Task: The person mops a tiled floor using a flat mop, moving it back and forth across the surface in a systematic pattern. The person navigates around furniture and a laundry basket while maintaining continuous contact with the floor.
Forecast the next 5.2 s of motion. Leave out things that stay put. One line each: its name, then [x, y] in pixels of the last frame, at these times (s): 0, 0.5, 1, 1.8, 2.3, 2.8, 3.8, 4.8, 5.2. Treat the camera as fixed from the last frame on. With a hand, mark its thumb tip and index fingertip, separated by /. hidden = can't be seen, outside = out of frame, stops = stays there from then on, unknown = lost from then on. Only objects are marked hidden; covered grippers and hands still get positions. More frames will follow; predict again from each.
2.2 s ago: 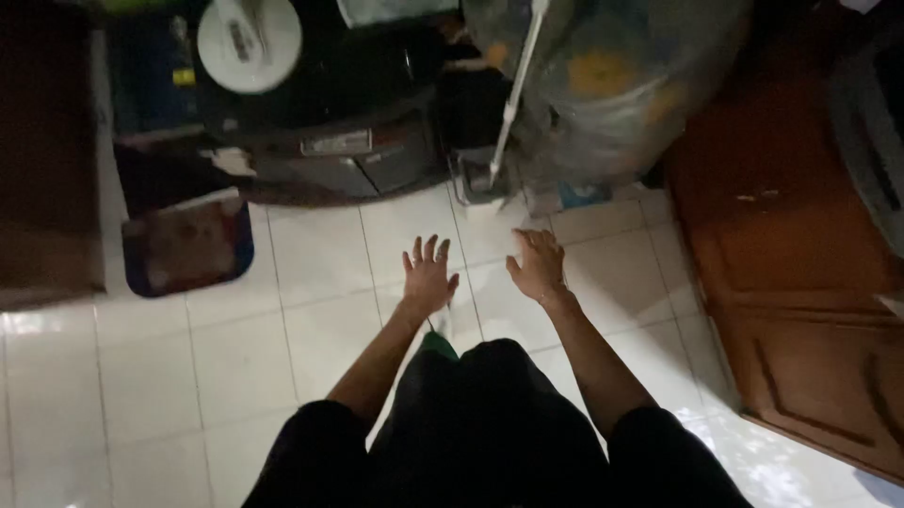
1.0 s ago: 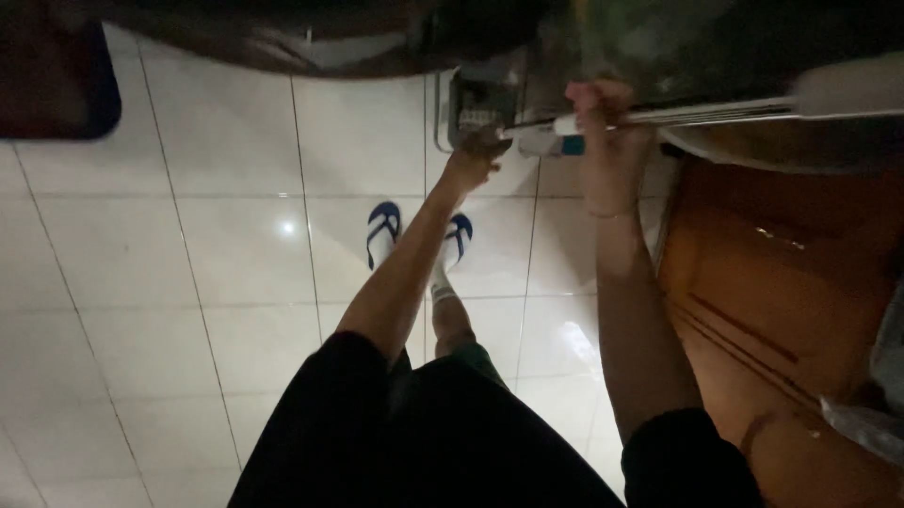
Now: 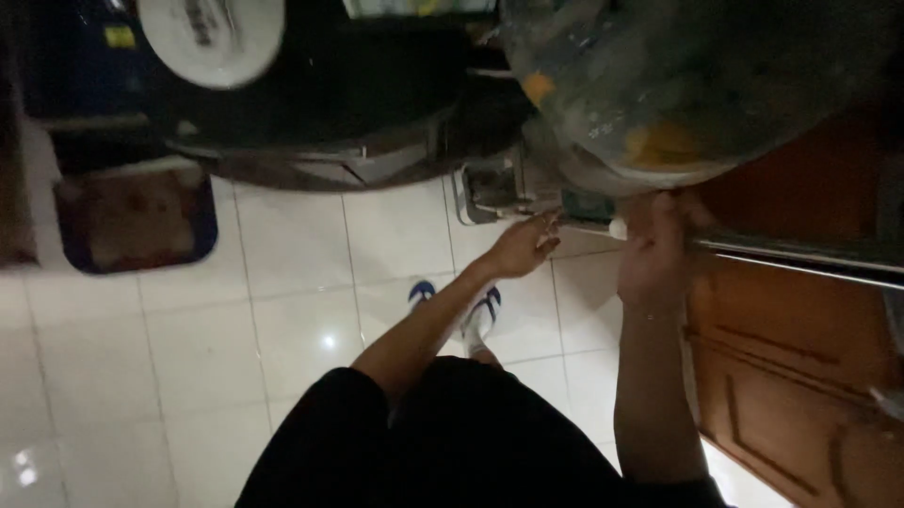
flat mop with long metal handle: [605, 226] [592, 207] [607, 214] [559, 260] [578, 291] [658, 373] [557, 451] [568, 420] [544, 413]
left hand: [557, 240]/[560, 217] [560, 230]/[553, 214] [562, 240]/[571, 202] [521, 279]/[524, 235] [544, 310]/[551, 263] [627, 394]/[639, 346] [544, 442]/[541, 414] [533, 370]/[533, 360] [626, 436]/[642, 429]
right hand: [658, 207]/[662, 206] [636, 181]/[635, 222] [700, 199]/[683, 251] [602, 308]/[608, 340] [646, 362]/[646, 404] outside outside [566, 453]/[563, 455] [558, 443]/[553, 436]

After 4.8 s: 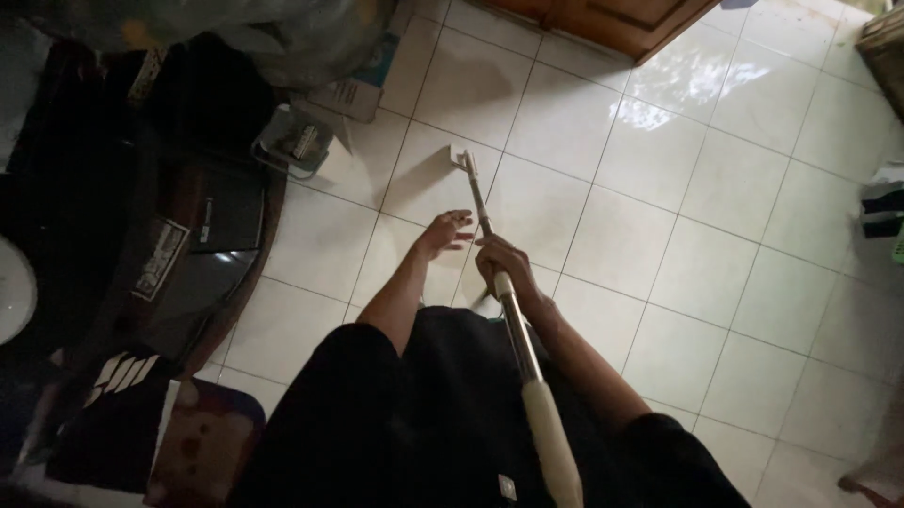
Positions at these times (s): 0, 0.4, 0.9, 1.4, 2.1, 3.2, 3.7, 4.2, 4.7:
flat mop with long metal handle: [489, 236] [482, 247] [498, 270] [452, 249] [365, 234] [422, 298] [412, 272] [428, 233] [452, 219]
left hand: [467, 220]/[469, 212] [454, 215]/[463, 201] [569, 376]/[584, 357] [515, 403]/[490, 384] [352, 406]/[350, 374] [407, 444]/[396, 441] [387, 344]/[389, 354] [435, 263]/[435, 259] [462, 263]/[450, 253]
right hand: [476, 259]/[478, 262] [479, 257]/[474, 254] [473, 252]/[473, 248] [437, 250]/[445, 238] [377, 253]/[380, 240] [419, 349]/[421, 340] [413, 319]/[416, 314] [410, 291]/[419, 280] [438, 320]/[444, 313]

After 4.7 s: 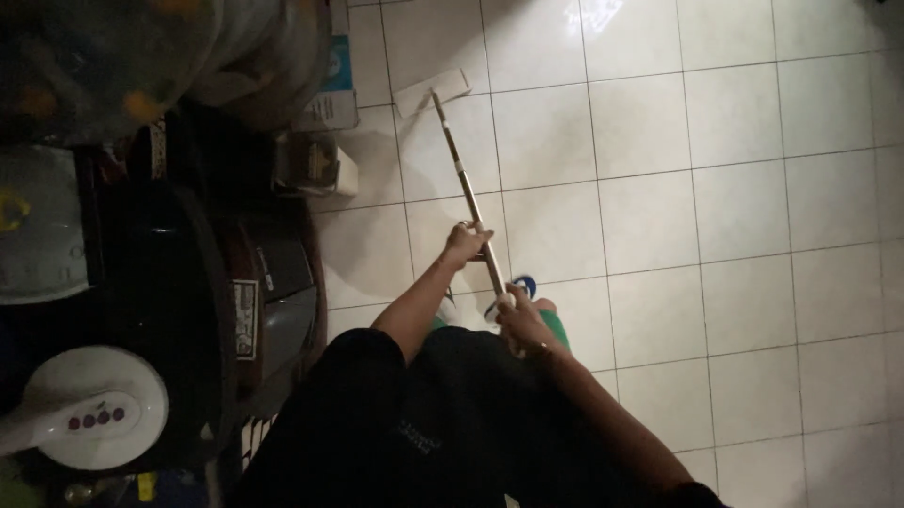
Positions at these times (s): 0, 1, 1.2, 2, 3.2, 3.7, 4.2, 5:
flat mop with long metal handle: [468, 193] [474, 121] [477, 126] [471, 188] [468, 102] [445, 71] [434, 104] [458, 189]
left hand: [495, 231]/[478, 224] [476, 182]/[475, 179] [482, 223]/[486, 223] [506, 290]/[512, 318] [476, 143]/[482, 146] [456, 123]/[460, 126] [461, 165]/[451, 155] [480, 253]/[479, 236]
right hand: [500, 299]/[502, 288] [502, 189]/[502, 182] [496, 187]/[498, 174] [472, 210]/[481, 200] [506, 245]/[513, 211] [489, 209]/[490, 198] [454, 226]/[459, 206] [499, 331]/[499, 290]

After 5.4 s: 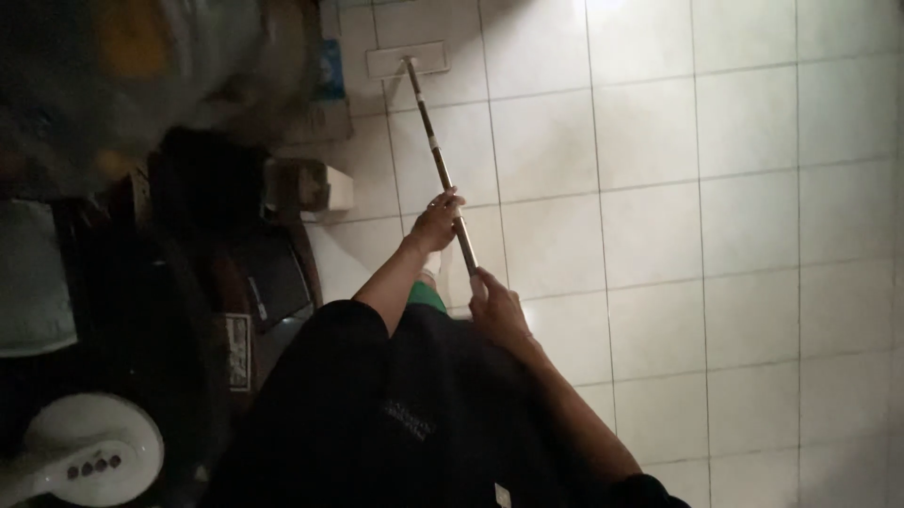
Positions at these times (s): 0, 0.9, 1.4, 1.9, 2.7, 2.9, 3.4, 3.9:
flat mop with long metal handle: [442, 172] [454, 114] [492, 142] [457, 83] [484, 154] [489, 169] [471, 107] [456, 67]
left hand: [458, 225]/[463, 203] [485, 185]/[486, 164] [509, 203]/[514, 189] [468, 140]/[478, 129] [513, 217]/[517, 205] [514, 226]/[519, 217] [480, 162]/[487, 146] [460, 123]/[469, 106]
right hand: [471, 295]/[474, 269] [502, 206]/[492, 220] [549, 270]/[548, 233] [473, 196]/[484, 172] [546, 278]/[550, 246] [550, 304]/[550, 263] [494, 223]/[504, 197] [476, 175]/[485, 155]

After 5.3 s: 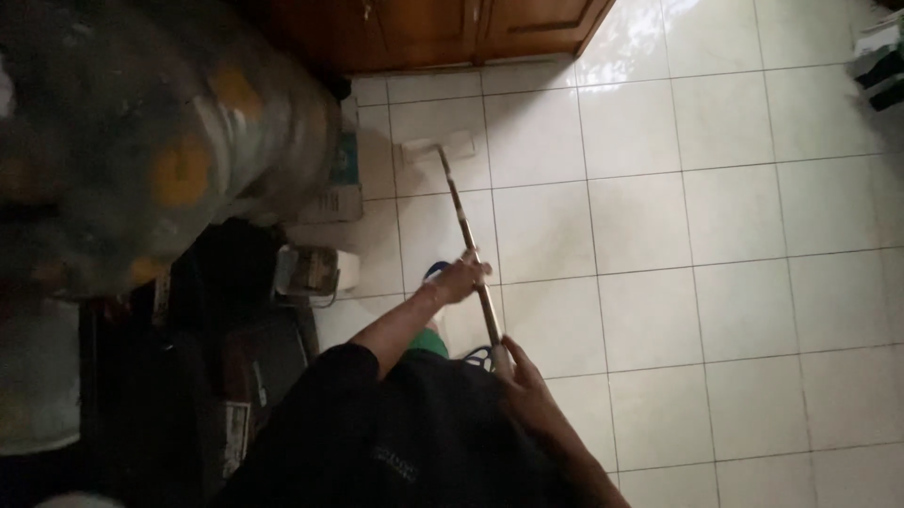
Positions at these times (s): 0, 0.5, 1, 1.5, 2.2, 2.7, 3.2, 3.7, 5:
flat mop with long metal handle: [468, 237] [466, 174] [495, 217] [527, 281] [481, 220] [461, 180] [490, 236] [550, 316] [501, 181]
left hand: [476, 280]/[490, 275] [470, 210]/[480, 204] [499, 262]/[512, 250] [533, 328]/[541, 316] [477, 264]/[492, 250] [466, 232]/[476, 219] [497, 283]/[500, 266] [559, 357]/[561, 340] [510, 228]/[515, 211]
right hand: [497, 356]/[497, 338] [477, 287]/[492, 262] [530, 341]/[536, 310] [577, 444]/[577, 397] [489, 352]/[501, 318] [468, 310]/[480, 279] [509, 378]/[523, 339] [602, 490]/[604, 434] [522, 293]/[526, 276]

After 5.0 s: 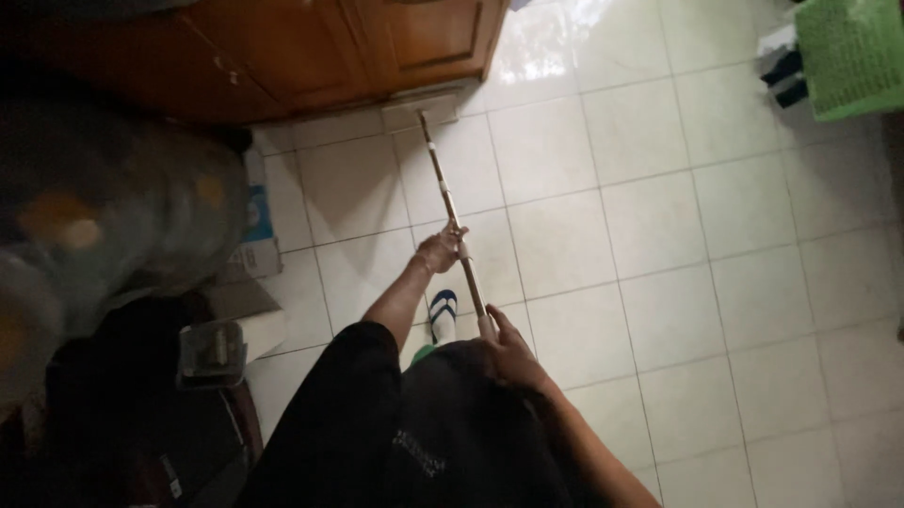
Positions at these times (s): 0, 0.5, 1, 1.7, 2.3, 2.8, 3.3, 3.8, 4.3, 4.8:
flat mop with long metal handle: [449, 209] [515, 266] [569, 319] [517, 253] [496, 180] [509, 216] [569, 298] [549, 269] [512, 187] [514, 191]
left hand: [465, 252]/[470, 234] [522, 308]/[521, 288] [567, 350]/[570, 328] [520, 292]/[528, 275] [494, 219]/[503, 202] [513, 256]/[517, 240] [565, 326]/[573, 315] [542, 299]/[552, 281] [514, 230]/[520, 213] [520, 233]/[524, 215]
right hand: [479, 327]/[483, 307] [565, 410]/[560, 361] [643, 479]/[631, 421] [569, 397]/[561, 352] [540, 298]/[541, 265] [564, 353]/[564, 315] [652, 456]/[635, 400] [609, 418]/[600, 367] [546, 327]/[551, 287] [547, 314]/[554, 288]

